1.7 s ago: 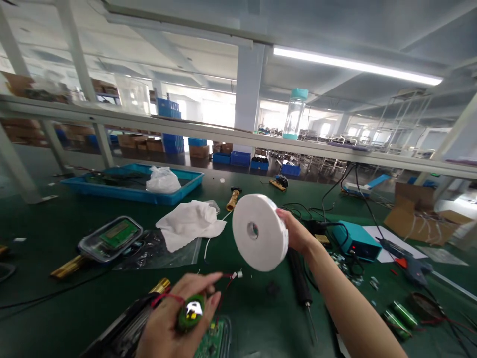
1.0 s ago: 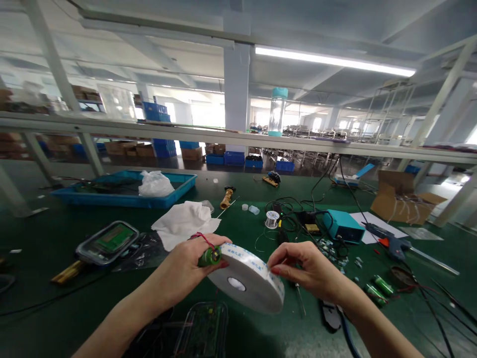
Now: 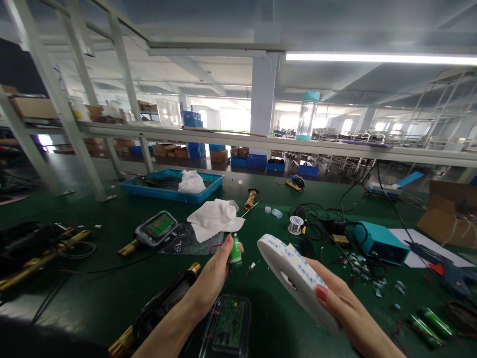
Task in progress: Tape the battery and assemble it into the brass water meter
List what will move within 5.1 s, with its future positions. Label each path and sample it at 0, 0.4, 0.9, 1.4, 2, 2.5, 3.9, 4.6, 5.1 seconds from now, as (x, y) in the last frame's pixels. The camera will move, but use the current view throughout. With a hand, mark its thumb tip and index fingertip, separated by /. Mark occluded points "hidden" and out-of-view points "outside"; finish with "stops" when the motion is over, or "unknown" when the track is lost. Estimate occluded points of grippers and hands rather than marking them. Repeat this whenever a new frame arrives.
white foam tape roll: (297, 281) (290, 286) (298, 285) (307, 284) (308, 285) (304, 286) (298, 284) (317, 268) (262, 237)
green battery with red lead: (236, 251) (245, 263) (249, 270) (251, 270) (251, 270) (248, 271) (239, 305) (186, 274) (201, 297)
left hand: (231, 236)/(246, 246) (239, 258)/(246, 250) (242, 266)/(249, 261) (246, 273)/(248, 260) (245, 274)/(250, 262) (244, 278)/(247, 262) (251, 305)/(243, 293) (193, 267)/(191, 270) (197, 278)/(207, 298)
right hand: (315, 287)/(296, 258) (295, 314)/(285, 275) (292, 327)/(283, 282) (280, 323)/(279, 280) (280, 320)/(280, 279) (275, 323)/(275, 280) (262, 320)/(267, 284) (285, 292)/(296, 257) (249, 248)/(250, 238)

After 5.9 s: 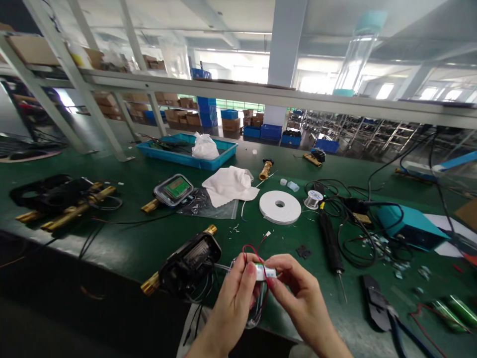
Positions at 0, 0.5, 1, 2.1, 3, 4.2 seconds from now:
green battery with red lead: (262, 272) (264, 290) (267, 297) (264, 310) (227, 319) outside
left hand: (255, 265)/(261, 266) (275, 300)/(271, 291) (277, 309)/(269, 299) (276, 326)/(263, 316) (227, 314)/(228, 304) (233, 354)/outside
right hand: (270, 280)/(264, 271) (275, 298)/(269, 290) (283, 302)/(271, 285) (283, 319)/(277, 326) outside (246, 351)/outside

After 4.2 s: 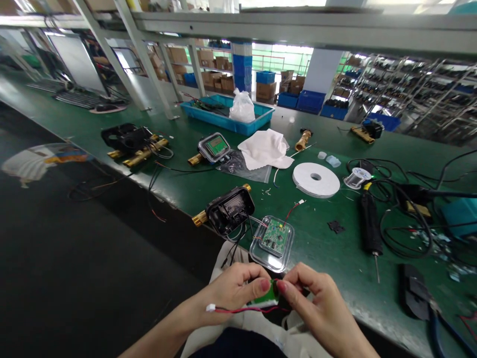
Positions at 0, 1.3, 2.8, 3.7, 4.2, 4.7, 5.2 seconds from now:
green battery with red lead: (265, 293) (268, 278) (201, 213) (207, 215) (209, 214) (216, 214) (217, 214)
brass water meter with black housing: (228, 210) (228, 210) (218, 206) (213, 211) (220, 212) (228, 209) (227, 207)
left hand: (270, 281)/(270, 294) (277, 291)/(273, 271) (200, 220)/(204, 211) (199, 220)/(203, 211) (207, 211)/(207, 213) (214, 215)/(208, 210) (269, 229)/(277, 230)
right hand: (281, 282)/(287, 301) (277, 280)/(279, 287) (203, 217)/(207, 220) (206, 207)/(207, 210) (218, 209)/(215, 203) (246, 240)/(247, 241) (297, 198)/(296, 197)

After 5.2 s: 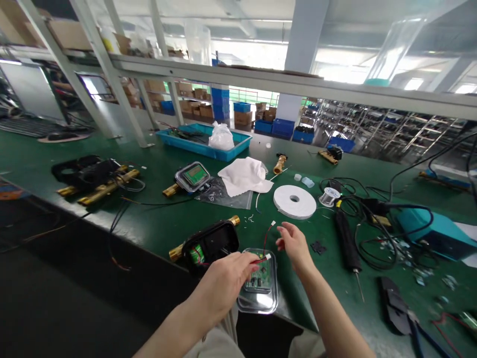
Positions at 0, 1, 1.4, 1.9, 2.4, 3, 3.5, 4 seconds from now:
left hand: (255, 266)/(263, 264) (247, 249)/(253, 259) (244, 244)/(245, 260) (240, 253)/(243, 268) (181, 260)/(176, 238) (200, 250)/(190, 246) (199, 247)/(191, 241) (193, 246)/(192, 252)
right hand: (280, 225)/(280, 223) (260, 254)/(251, 250) (258, 255)/(249, 250) (257, 260)/(248, 262) (260, 248)/(252, 237) (283, 304)/(287, 302) (275, 317)/(268, 305) (274, 287)/(268, 281)

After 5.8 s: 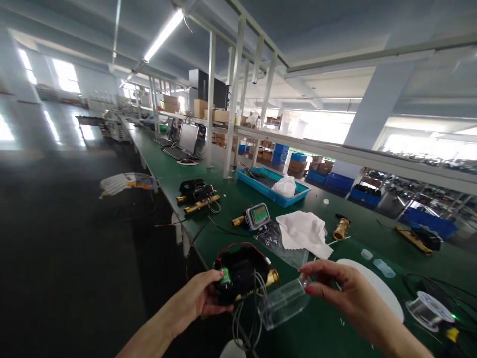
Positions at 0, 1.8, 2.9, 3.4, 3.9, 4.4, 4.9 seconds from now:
brass water meter with black housing: (243, 275) (236, 189) stops
clear meter cover with circuit board: (285, 303) (250, 191) (250, 191) (250, 191) hidden hidden hidden
brass water meter with grey cable loop: (200, 196) (200, 196) (199, 194) (182, 197) outside outside outside
green circuit board with LCD: hidden hidden (204, 182) (191, 170) (347, 317) (360, 349) (375, 350)
left hand: (226, 272)/(231, 278) (237, 184)/(234, 184) (203, 184)/(202, 186) (158, 210)/(157, 207) (299, 339)/(289, 343) (327, 331)/outside outside

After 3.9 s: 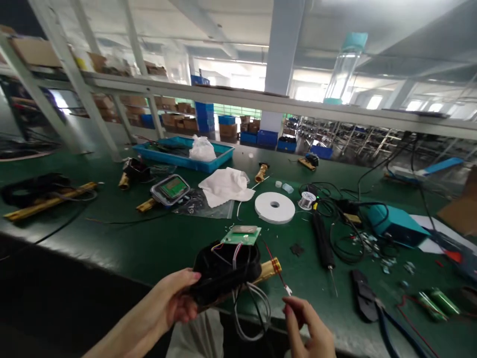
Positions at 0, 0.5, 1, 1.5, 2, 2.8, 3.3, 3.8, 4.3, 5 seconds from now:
brass water meter with grey cable loop: (227, 273) (248, 272) (250, 270) (254, 269) (254, 270) (258, 276) (253, 293) (253, 291) (254, 293) (255, 299)
green circuit board with LCD: (241, 235) (257, 248) (261, 244) (260, 244) (260, 244) (272, 245) (271, 256) (267, 239) stops
left hand: (197, 275)/(194, 282) (233, 252)/(238, 281) (242, 279)/(241, 282) (246, 266)/(252, 256) (249, 261)/(252, 252) (253, 286)/(259, 285) (258, 231)/(253, 242) (266, 237)/(266, 241) (260, 236)/(262, 234) (261, 235)/(263, 233)

